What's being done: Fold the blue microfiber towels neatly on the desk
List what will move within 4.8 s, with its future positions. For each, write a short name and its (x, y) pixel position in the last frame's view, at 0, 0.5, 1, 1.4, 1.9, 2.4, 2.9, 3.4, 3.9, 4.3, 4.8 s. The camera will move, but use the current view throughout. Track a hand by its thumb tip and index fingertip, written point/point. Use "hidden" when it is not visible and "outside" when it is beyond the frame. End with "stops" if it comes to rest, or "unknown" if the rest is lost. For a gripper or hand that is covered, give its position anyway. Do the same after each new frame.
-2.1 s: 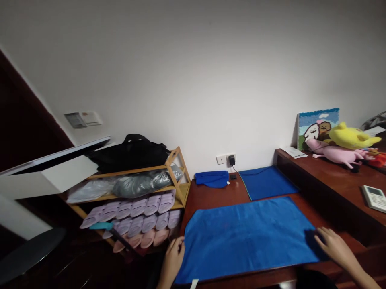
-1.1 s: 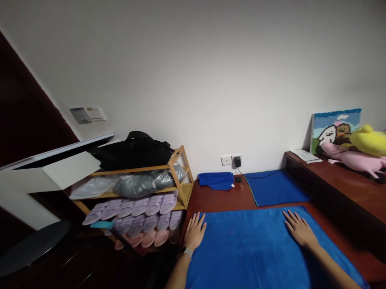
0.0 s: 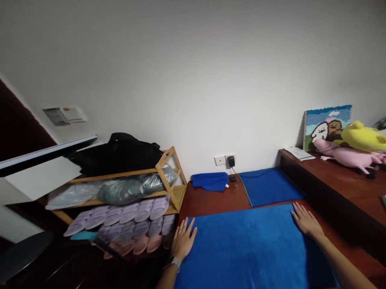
right hand: (292, 212)/(293, 204) (255, 214)/(256, 204) (276, 217)/(277, 207) (292, 213)/(292, 205) (232, 226)/(234, 213) (295, 213)/(296, 205) (235, 240)/(235, 224) (279, 239)/(280, 225) (298, 251)/(295, 233) (248, 262)/(246, 241) (322, 254)/(312, 241)

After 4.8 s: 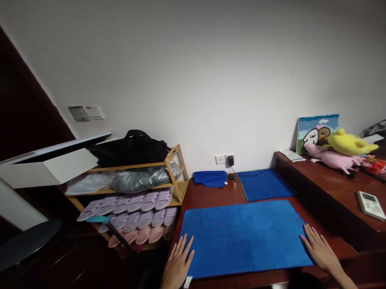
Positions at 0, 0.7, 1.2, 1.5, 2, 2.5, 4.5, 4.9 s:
left hand: (192, 251)/(192, 236) (195, 219)/(195, 211) (195, 217)/(194, 209) (195, 217)/(194, 209) (196, 217)/(194, 209) (195, 217)/(194, 209) (193, 216)/(192, 208) (239, 221)/(242, 218)
right hand: (308, 243)/(300, 233) (251, 216)/(251, 207) (283, 210)/(283, 204) (280, 207)/(280, 201) (253, 215)/(253, 206) (281, 209)/(282, 201) (293, 205)/(290, 205) (292, 206)/(287, 203)

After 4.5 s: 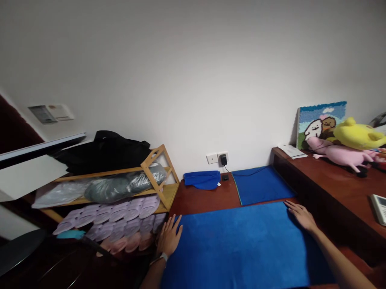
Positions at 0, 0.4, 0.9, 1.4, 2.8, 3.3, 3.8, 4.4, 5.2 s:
light blue microfiber towel: (241, 245) (241, 245) (241, 245) (233, 246) (206, 255) (208, 252) (201, 255) (189, 260) outside
left hand: (179, 226)/(180, 216) (229, 234)/(233, 229) unknown

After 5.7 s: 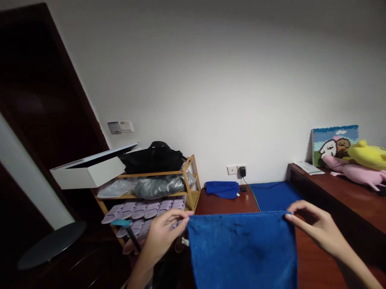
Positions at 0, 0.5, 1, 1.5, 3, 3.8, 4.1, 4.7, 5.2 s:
light blue microfiber towel: (242, 257) (232, 246) (232, 244) (237, 253) (236, 247) stops
left hand: (188, 219)/(186, 220) (221, 223)/(225, 221) (223, 249)/(220, 237) (230, 258)/(230, 242) (221, 229)/(218, 220) (231, 230)/(227, 221) (217, 230)/(213, 220) (249, 228)/(247, 219) (218, 227)/(214, 219)
right hand: (287, 217)/(290, 216) (243, 223)/(242, 219) (250, 246)/(246, 233) (257, 243)/(259, 231) (255, 228)/(257, 219) stops

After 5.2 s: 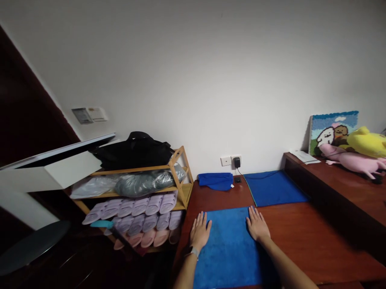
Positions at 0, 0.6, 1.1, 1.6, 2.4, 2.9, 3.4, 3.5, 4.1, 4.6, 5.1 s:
left hand: (211, 221)/(206, 212) (209, 222)/(205, 213) (249, 231)/(246, 219) (213, 238)/(207, 225) (253, 240)/(248, 225) (211, 245)/(207, 231) (210, 243)/(205, 229) (211, 242)/(207, 229) (241, 252)/(236, 235) (204, 260)/(198, 244) (202, 259)/(198, 244)
right hand: (247, 218)/(250, 208) (250, 228)/(252, 217) (251, 228)/(252, 216) (250, 227)/(253, 216) (255, 239)/(255, 226) (253, 237)/(254, 224) (255, 248)/(256, 233) (255, 248)/(256, 233) (255, 248)/(255, 232) (256, 254)/(257, 238) (257, 262)/(257, 245)

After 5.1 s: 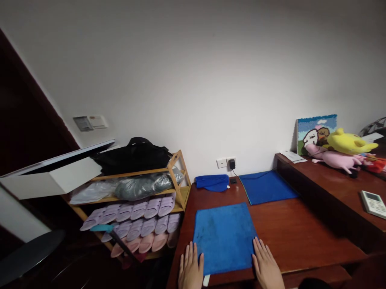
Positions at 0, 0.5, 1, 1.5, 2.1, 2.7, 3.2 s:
left hand: (200, 256)/(196, 243) (246, 248)/(243, 233) (198, 264)/(195, 248) (199, 265)/(196, 250) (226, 242)/(221, 230) (204, 247)/(199, 235) (241, 230)/(238, 219)
right hand: (251, 255)/(251, 240) (251, 255)/(251, 241) (252, 260)/(251, 245) (248, 243)/(248, 230) (248, 243)/(249, 230) (244, 228)/(246, 217) (245, 229)/(246, 218)

